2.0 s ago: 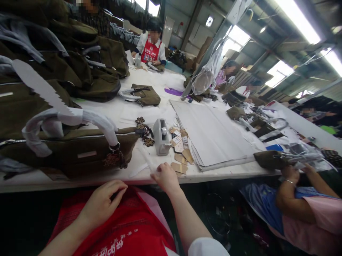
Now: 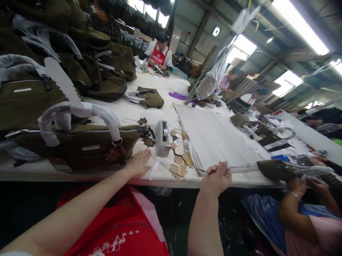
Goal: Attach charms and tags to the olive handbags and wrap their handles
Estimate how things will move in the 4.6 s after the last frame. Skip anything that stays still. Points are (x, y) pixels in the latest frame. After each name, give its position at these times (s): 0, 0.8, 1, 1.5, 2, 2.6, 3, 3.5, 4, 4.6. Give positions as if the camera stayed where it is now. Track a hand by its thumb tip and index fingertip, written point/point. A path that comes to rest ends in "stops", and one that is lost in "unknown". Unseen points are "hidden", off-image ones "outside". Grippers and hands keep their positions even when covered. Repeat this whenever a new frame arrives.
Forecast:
dark patterned bag charm: (114, 154) (114, 154) (114, 154) (115, 152) (106, 156) (107, 156) stops
bundle of white plastic fasteners: (154, 169) hidden hidden hidden (145, 178) (145, 178) (145, 178) (145, 178) (145, 178) hidden
thin plastic loop fastener: (156, 171) (123, 169) (119, 159) (117, 148) (121, 149) (119, 150) hidden hidden hidden hidden
left hand: (150, 166)/(152, 154) (121, 171)/(121, 179) (108, 160)/(108, 159) (115, 150)/(114, 149) (113, 152)/(113, 149) (114, 154)/(112, 150) (109, 150)/(113, 149) (109, 149)/(113, 147) (109, 146)/(112, 145) (112, 148)/(114, 149)
right hand: (219, 161)/(214, 164) (126, 178)/(121, 166) (128, 158)/(126, 162) (122, 149)/(120, 151) (128, 150)/(126, 154) (124, 152)/(122, 155) (125, 150)/(123, 155) (125, 146)/(123, 150) (126, 146)/(123, 150) (126, 149)/(123, 153)

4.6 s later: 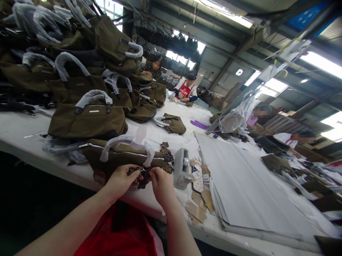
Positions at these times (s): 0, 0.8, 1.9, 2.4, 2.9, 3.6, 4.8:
olive handbag with wrapped handles: (123, 160) (123, 160) (123, 160) (123, 160) (123, 160) (123, 160) (122, 169)
dark patterned bag charm: (139, 176) (137, 180) (138, 179) (140, 180) (137, 179) (144, 177) (145, 188)
thin plastic loop fastener: hidden hidden hidden (143, 169) (144, 165) (146, 164) (157, 163)
left hand: (143, 170)/(143, 170) (142, 173)/(143, 173) (142, 174)/(142, 172) (139, 168)/(141, 167) (137, 159)/(135, 160) (146, 167)/(147, 168) (149, 158)/(142, 163)
right hand: (152, 173)/(149, 176) (150, 176)/(147, 179) (150, 175)/(146, 178) (147, 174)/(143, 174) (152, 169)/(149, 168) (152, 166)/(150, 166) (170, 166)/(164, 164)

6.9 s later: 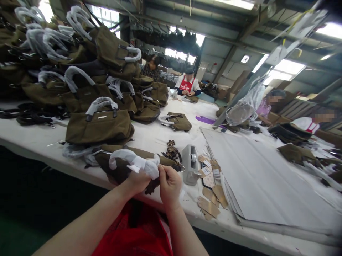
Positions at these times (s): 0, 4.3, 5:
white tissue wrapping sheet: hidden outside (117, 239)
right hand: (161, 168)/(156, 171) outside (154, 199)/(157, 190)

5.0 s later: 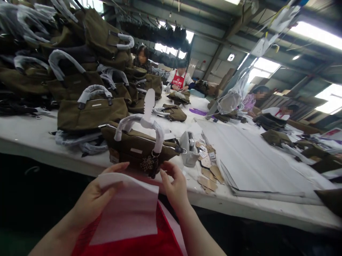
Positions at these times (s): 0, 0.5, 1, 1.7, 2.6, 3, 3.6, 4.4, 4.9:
dark patterned bag charm: (149, 164) (156, 165) (157, 165) (160, 164) (158, 169) (152, 174) (149, 178) (145, 185) (142, 191)
white tissue wrapping sheet: (129, 208) (148, 202) (133, 193) (148, 182) (149, 181) (148, 178) (147, 165) (145, 183) (139, 193)
left hand: (124, 183)/(128, 169) (146, 180)/(150, 165) (133, 177)/(136, 174) (152, 166)/(153, 163) (160, 162)/(158, 157) (158, 162)/(158, 157) (151, 166)/(154, 159) (156, 160)/(154, 155) (154, 164)/(155, 160)
right hand: (161, 172)/(162, 165) (152, 170)/(154, 166) unknown

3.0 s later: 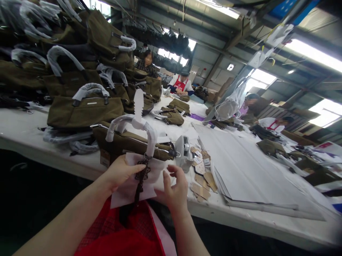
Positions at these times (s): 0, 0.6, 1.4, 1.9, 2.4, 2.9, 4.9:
dark patterned bag charm: (142, 178) (138, 182) (132, 190) (128, 197) (125, 201) hidden hidden
white tissue wrapping sheet: (136, 182) (136, 169) (132, 188) (125, 199) (125, 196) (121, 196) (133, 181)
left hand: (148, 166)/(149, 160) (141, 170)/(145, 163) (146, 163)/(145, 159) (143, 168)/(146, 163) (140, 166)/(143, 163) (137, 158)/(134, 162) (143, 167)/(139, 166)
right hand: (163, 174)/(164, 168) (141, 170)/(142, 174) (141, 207)/(136, 204) (155, 177)/(150, 175) (141, 161)/(145, 170) (140, 161)/(145, 169) (194, 156)/(193, 160)

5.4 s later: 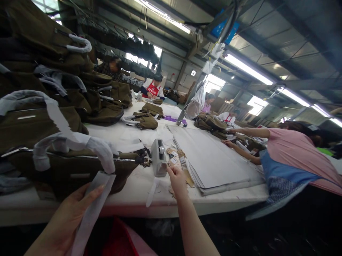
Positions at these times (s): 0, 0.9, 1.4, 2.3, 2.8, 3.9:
white tissue wrapping sheet: (94, 210) (80, 222) (79, 221) (85, 231) (80, 219) (79, 203)
piece of clear tape: (166, 165) (98, 179) (100, 181) hidden hidden hidden
left hand: (107, 186)/(107, 182) (103, 184)/(107, 182) (101, 185)/(106, 182) (94, 193)/(103, 194) (74, 236)/(76, 205) (55, 255)/(77, 216)
right hand: (169, 167)/(167, 171) (104, 181)/(102, 190) (101, 180)/(111, 194) (101, 200)/(105, 208) (79, 216)/(84, 228) (91, 195)/(84, 220)

